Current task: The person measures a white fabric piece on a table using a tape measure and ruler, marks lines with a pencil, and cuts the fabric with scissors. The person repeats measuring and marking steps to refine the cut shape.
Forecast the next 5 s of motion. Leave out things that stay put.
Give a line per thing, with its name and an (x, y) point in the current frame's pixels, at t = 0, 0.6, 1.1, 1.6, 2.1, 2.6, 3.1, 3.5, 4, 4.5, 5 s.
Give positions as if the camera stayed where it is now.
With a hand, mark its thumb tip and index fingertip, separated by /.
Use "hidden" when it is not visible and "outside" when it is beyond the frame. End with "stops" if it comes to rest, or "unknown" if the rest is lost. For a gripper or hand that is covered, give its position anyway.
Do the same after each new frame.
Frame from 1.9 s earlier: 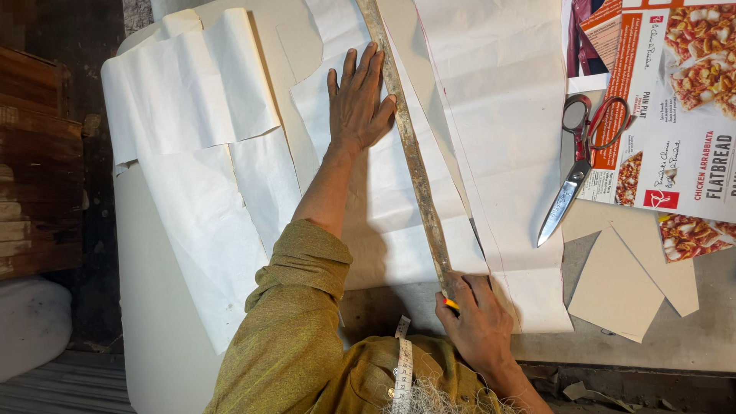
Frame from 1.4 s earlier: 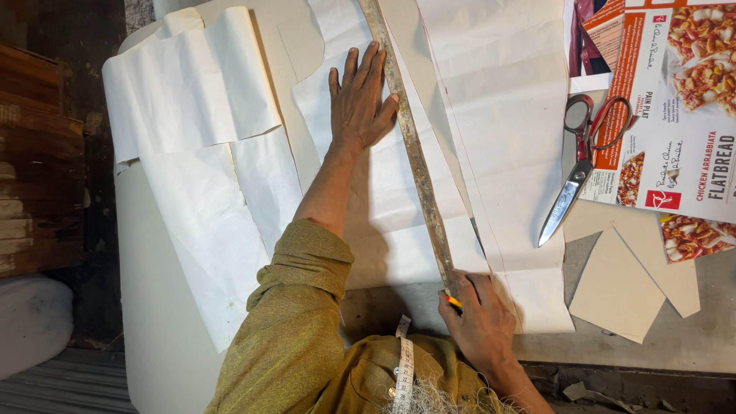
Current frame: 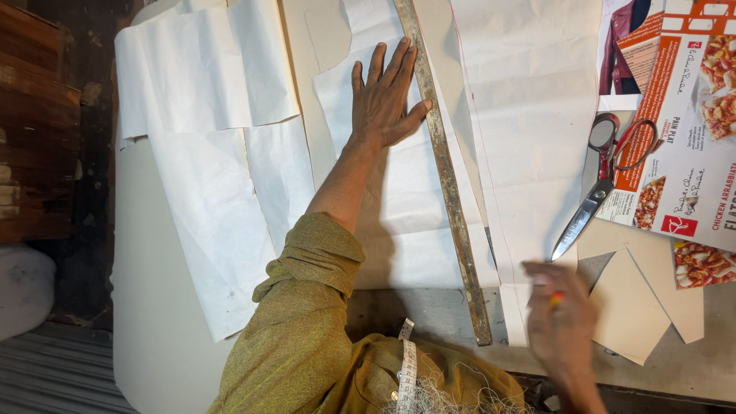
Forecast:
long worn ruler: (436, 129) (441, 129) (440, 125) (440, 126) (441, 128) (441, 126) (440, 125) (440, 127) (427, 107) (417, 109) (420, 109)
yellow pencil: (555, 298) (499, 93) (458, 55) (449, 51) (454, 110) (491, 197) (477, 141) (497, 230) (478, 303) (503, 313) (502, 316)
left hand: (430, 105)/(411, 48) (437, 101)/(414, 49) (438, 105)/(415, 51) (439, 105)/(415, 52) (438, 104)/(415, 51) (436, 105)/(415, 50) (431, 106)/(413, 48) (433, 108)/(414, 50) (417, 76)/(400, 22) (409, 83)/(401, 34) (418, 81)/(391, 29)
right hand: (539, 274)/(527, 266) (502, 78)/(488, 85) (455, 43)/(447, 47) (444, 42)/(439, 44) (449, 110)/(449, 105) (473, 186)/(475, 176) (471, 139)/(469, 134) (479, 223)/(486, 216) (469, 303)/(484, 292) (484, 308)/(487, 299) (479, 308)/(500, 298)

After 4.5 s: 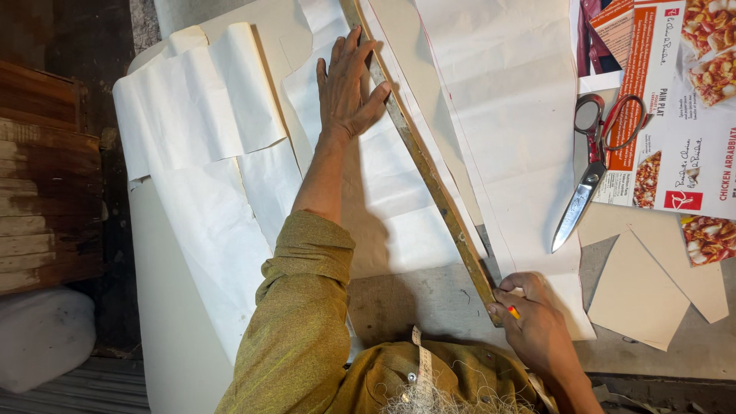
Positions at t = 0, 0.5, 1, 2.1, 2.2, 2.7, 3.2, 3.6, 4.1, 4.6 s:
long worn ruler: (399, 115) (402, 115) (408, 114) (407, 114) (408, 115) (408, 114) (414, 124) (419, 132) (415, 128) (486, 66)
yellow pencil: (512, 309) (510, 312) (496, 315) (504, 323) (504, 323) (507, 323) (526, 211) (444, 118) (539, 280) (623, 264)
left hand: (390, 91)/(375, 45) (398, 88)/(366, 42) (400, 84)/(366, 38) (396, 89)/(363, 45) (395, 91)/(363, 47) (400, 112)/(365, 48) (408, 126)/(370, 43) (412, 128)/(375, 49) (411, 122)/(375, 46) (415, 212)/(403, 193)
right hand: (492, 306)/(495, 296) (486, 307)/(507, 294) (485, 306)/(501, 286) (495, 307)/(504, 298) (495, 306)/(504, 296) (497, 305)/(510, 286) (520, 202)/(515, 196) (438, 113)/(435, 118) (506, 289)/(519, 269) (592, 279)/(618, 264)

